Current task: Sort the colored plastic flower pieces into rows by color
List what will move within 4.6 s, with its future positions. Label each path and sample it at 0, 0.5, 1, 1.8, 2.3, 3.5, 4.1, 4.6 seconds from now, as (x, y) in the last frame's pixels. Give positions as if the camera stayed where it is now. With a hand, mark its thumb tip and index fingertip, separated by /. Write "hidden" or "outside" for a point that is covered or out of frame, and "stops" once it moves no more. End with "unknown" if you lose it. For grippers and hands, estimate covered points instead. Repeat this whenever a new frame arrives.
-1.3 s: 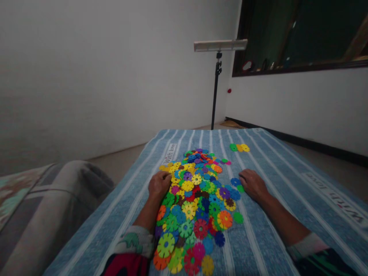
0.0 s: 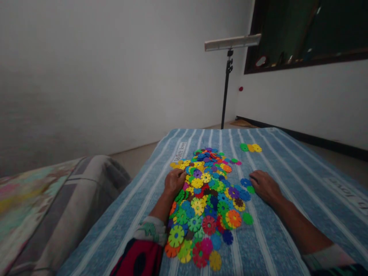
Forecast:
yellow plastic flower piece: (206, 178) (206, 178) (206, 178) (207, 179) (195, 184) (196, 186) (214, 165) (230, 160)
left hand: (185, 173)/(186, 175) (188, 174)/(190, 177) (189, 175)/(191, 179) (190, 176)/(191, 181) (192, 177)/(192, 182) (195, 178)/(195, 182) (195, 175)/(194, 179) (195, 175)/(193, 178)
right hand: (251, 179)/(248, 178) (242, 183)/(239, 184) (229, 184)/(225, 184) (209, 183)/(205, 180) (199, 188)/(197, 187) (198, 189)/(192, 184) (210, 170)/(213, 166) (227, 164)/(228, 159)

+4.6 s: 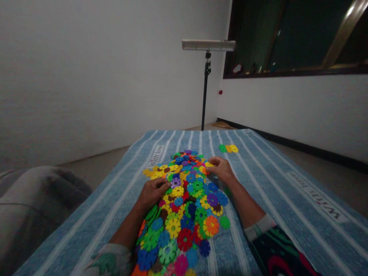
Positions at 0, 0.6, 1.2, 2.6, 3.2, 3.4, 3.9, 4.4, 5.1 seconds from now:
yellow plastic flower piece: (209, 165) (225, 155) (236, 148) (234, 148) (236, 153) stops

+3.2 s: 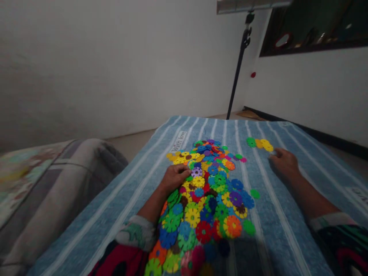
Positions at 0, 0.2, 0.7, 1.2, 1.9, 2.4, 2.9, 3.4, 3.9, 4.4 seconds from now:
yellow plastic flower piece: hidden hidden hidden hidden hidden hidden (203, 186) (197, 183) (196, 177) (249, 155)
right hand: (270, 155)/(271, 151) (256, 163)/(255, 158) (202, 210)/(196, 205) (215, 198)/(212, 202) (228, 183)/(226, 184) (227, 197)/(229, 200) (206, 185)/(206, 187) (198, 179)/(203, 181) (199, 178)/(196, 175) (250, 155)/(248, 153)

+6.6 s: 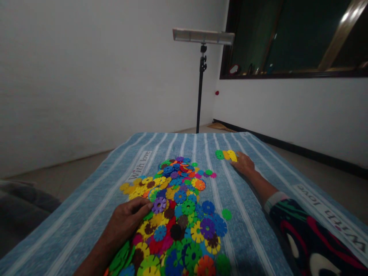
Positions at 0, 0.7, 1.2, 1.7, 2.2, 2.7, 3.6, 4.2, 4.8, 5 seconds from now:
pile of multicolored plastic flower pieces: (174, 219) (174, 219) (174, 219) (174, 219) (174, 219) (174, 219) (178, 229) (181, 207) (180, 207) (179, 208)
left hand: (154, 204)/(152, 210) (154, 204)/(153, 210) (153, 205)/(153, 211) (154, 208)/(154, 214) (154, 211)/(155, 215) (154, 210)/(154, 214) (148, 208)/(150, 210) (138, 205)/(140, 206) (138, 201)/(140, 200) (137, 201)/(140, 200)
right hand: (231, 162)/(235, 155) (233, 162)/(237, 155) (235, 163)/(238, 157) (236, 168)/(240, 162) (219, 191)/(219, 185) (199, 214)/(198, 206) unknown

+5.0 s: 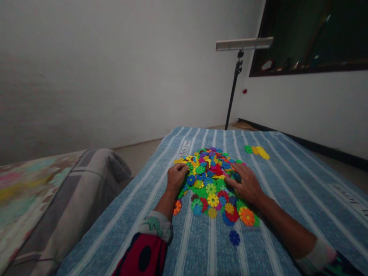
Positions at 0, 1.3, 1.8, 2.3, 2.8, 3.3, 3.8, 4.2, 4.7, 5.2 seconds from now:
pile of multicolored plastic flower pieces: (212, 182) (206, 177) (205, 179) (207, 182) stops
left hand: (188, 167)/(189, 168) (196, 167)/(193, 162) (200, 172)/(196, 161) (199, 172)/(195, 162) (199, 171)/(193, 159) (197, 170)/(193, 162) (193, 169)/(190, 166) (192, 168)/(189, 169) (190, 168)/(189, 163) (194, 166)/(192, 162)
right hand: (227, 179)/(228, 167) (199, 166)/(202, 160) (207, 159)/(204, 158) (227, 159)/(227, 159) (212, 164)/(211, 159) (207, 167)/(206, 160) (208, 168)/(205, 162) (208, 168)/(205, 163) (206, 169)/(204, 163) (200, 172)/(199, 165)

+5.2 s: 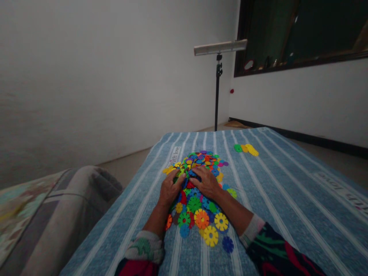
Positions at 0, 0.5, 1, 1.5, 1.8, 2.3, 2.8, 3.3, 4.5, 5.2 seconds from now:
yellow plastic flower piece: hidden hidden hidden hidden hidden hidden (201, 179) (202, 178) (201, 175) (234, 174)
left hand: (184, 175)/(182, 170) (185, 175)/(184, 171) (181, 175)/(183, 172) (179, 176)/(181, 172) stops
right hand: (190, 179)/(189, 173) (185, 185)/(185, 176) (189, 178)/(184, 178) (210, 163)/(208, 170) (215, 166)/(214, 170) (210, 171)/(208, 173) (203, 176)/(201, 180) (203, 175)/(201, 179) (201, 177)/(196, 170) (234, 178)/(232, 169)

